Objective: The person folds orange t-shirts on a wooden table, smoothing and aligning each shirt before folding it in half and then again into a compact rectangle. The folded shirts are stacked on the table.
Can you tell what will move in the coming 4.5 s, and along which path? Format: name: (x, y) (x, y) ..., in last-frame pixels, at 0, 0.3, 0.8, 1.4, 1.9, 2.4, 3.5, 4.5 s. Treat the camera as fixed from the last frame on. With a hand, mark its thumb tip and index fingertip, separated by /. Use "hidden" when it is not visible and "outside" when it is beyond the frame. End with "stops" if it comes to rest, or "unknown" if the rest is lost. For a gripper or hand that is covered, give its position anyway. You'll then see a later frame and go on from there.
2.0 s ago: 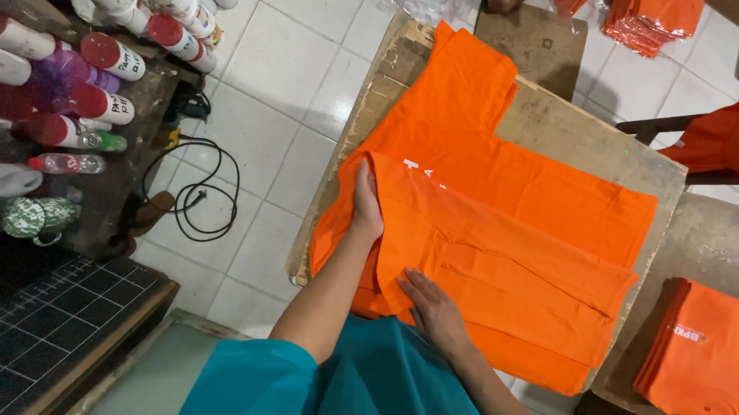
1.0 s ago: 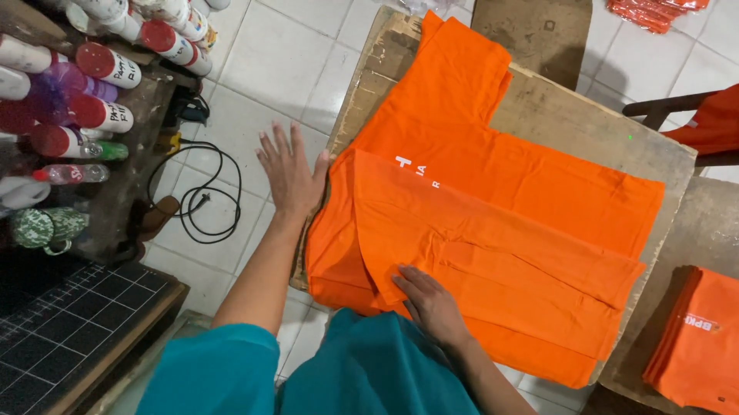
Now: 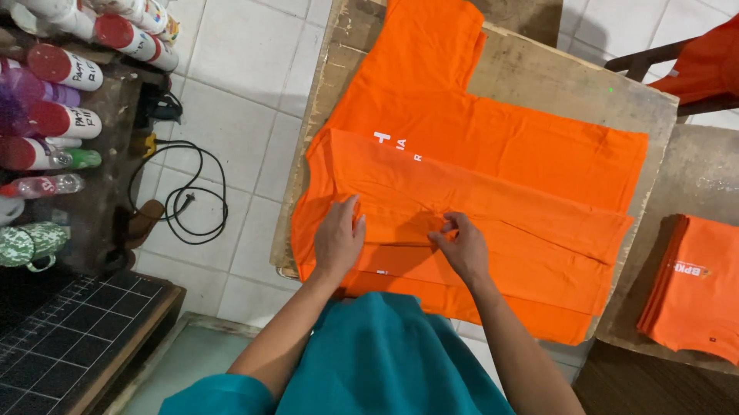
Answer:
orange printed t-shirt: (456, 227) (460, 230) (469, 222) (467, 228) (480, 226) (470, 226) (479, 230) (476, 232)
left hand: (363, 219)/(358, 196) (440, 224)/(449, 206) (462, 205)/(454, 205) (459, 206)/(456, 205) (453, 196)/(456, 169) (456, 206)/(458, 175) (490, 205)/(484, 208) (564, 285)/(572, 261)
right hand: (431, 237)/(445, 220) (454, 250)/(455, 232) (455, 222)/(466, 223) (612, 257)/(622, 235) (460, 212)/(473, 182) (578, 223)/(604, 200) (604, 247)/(616, 217) (627, 215)/(626, 195)

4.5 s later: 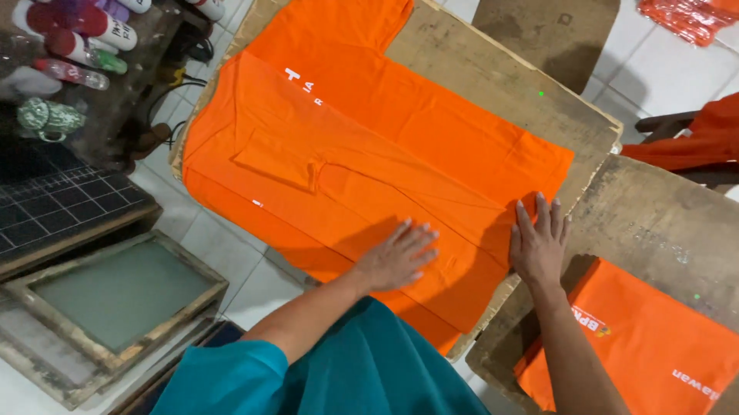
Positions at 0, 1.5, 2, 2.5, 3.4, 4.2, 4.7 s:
orange printed t-shirt: (346, 190) (324, 175) (320, 175) (319, 173) (307, 173) (232, 124) (235, 124)
left hand: (420, 277)/(436, 254) (390, 276)/(388, 271) (387, 270)/(380, 264) (414, 246)/(401, 230) (390, 292)/(392, 254) (172, 144)/(203, 173) (174, 149)/(194, 167)
right hand: (512, 226)/(517, 204) (416, 194)/(437, 188) (454, 195)/(458, 193) (462, 193)/(471, 188) (461, 204)/(445, 188) (242, 69)/(250, 71) (243, 53)/(252, 67)

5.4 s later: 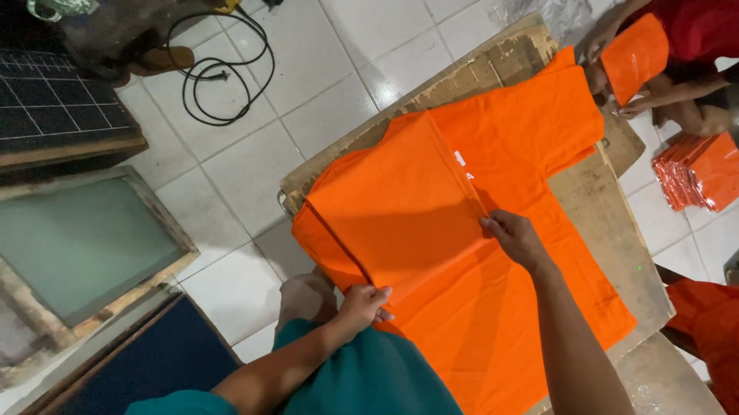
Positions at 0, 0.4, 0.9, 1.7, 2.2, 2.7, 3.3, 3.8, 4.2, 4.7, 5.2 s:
orange printed t-shirt: (398, 205) (402, 206) (437, 202) (459, 237) (465, 243) (456, 241) (446, 240) (450, 239) (486, 407) outside outside
left hand: (390, 291)/(386, 304) (363, 254)/(356, 264) (344, 223)/(339, 221) (471, 268)/(510, 253) (481, 199)/(486, 163) (388, 256)/(394, 225) (370, 261)/(368, 245) (374, 266)/(375, 248) outside/(482, 399) outside outside
right hand: (484, 219)/(486, 231) (455, 178)/(464, 174) (533, 189)/(539, 169) (466, 290)/(492, 258) (486, 227)/(509, 199) (436, 332)/(462, 314) (470, 308)/(475, 304) (464, 312)/(463, 317) outside outside outside

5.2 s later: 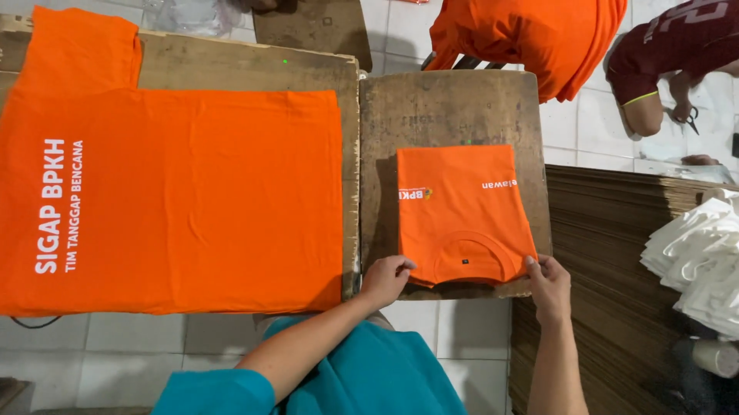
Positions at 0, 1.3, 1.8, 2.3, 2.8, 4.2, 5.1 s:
orange printed t-shirt: (167, 198) (167, 198) (167, 198) (163, 209) (176, 202) (182, 207) (142, 213)
left hand: (408, 273)/(415, 268) (159, 294)/(160, 270) (6, 316)/outside outside outside (5, 315)/(10, 316) outside
right hand: (530, 258)/(529, 258) (329, 316)/(342, 301) (297, 310)/(329, 284) (324, 287)/(347, 289) (329, 274)/(343, 287) (343, 291)/(352, 300) (263, 361)/(280, 358)

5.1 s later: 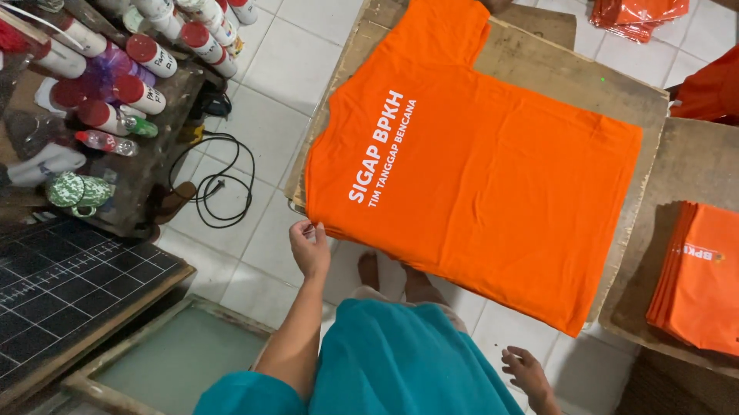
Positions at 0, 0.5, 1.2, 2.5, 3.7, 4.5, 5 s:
orange printed t-shirt: (462, 179) (457, 174) (463, 179) (466, 175) (478, 161) (469, 164) (468, 159)
left hand: (318, 226)/(310, 223) (312, 224)/(310, 231) (349, 269)/(346, 261) (340, 259)/(349, 255) (424, 132)/(395, 138) (346, 107)/(347, 96) (311, 178)/(309, 180)
right hand: (505, 348)/(508, 350) (505, 348)/(508, 349) (492, 340)/(496, 337) (444, 299)/(441, 315) (605, 265)/(607, 268) (601, 255)/(601, 266) (602, 265)/(599, 276)

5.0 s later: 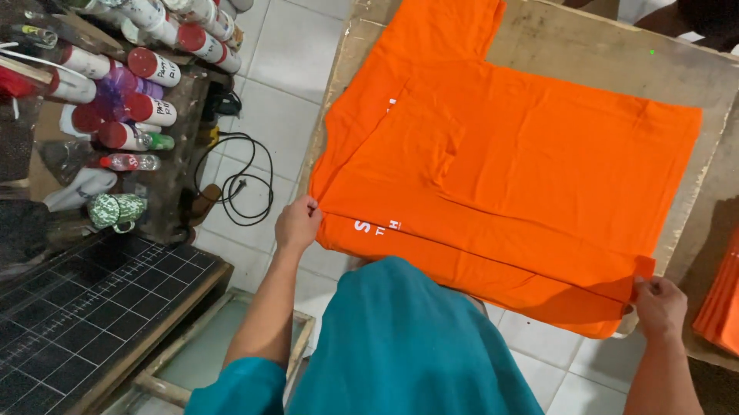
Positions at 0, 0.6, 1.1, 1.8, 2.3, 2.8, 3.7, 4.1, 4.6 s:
orange printed t-shirt: (485, 167) (483, 161) (486, 165) (484, 170) (484, 170) (478, 161) (489, 146) (482, 126) (483, 106)
left hand: (315, 211)/(314, 213) (338, 204)/(327, 194) (335, 213)/(322, 184) (359, 243)/(356, 206) (299, 231)/(291, 221) (317, 207)/(314, 207) (425, 136)/(423, 98) (422, 133)/(423, 96) (438, 39)/(411, 39)
right hand: (641, 281)/(637, 291) (640, 262)/(636, 280) (637, 266)/(647, 271) (647, 294)/(688, 296) (448, 134)/(457, 123) (409, 187)/(406, 177) (483, 52)/(487, 57) outside (437, 42)/(428, 37)

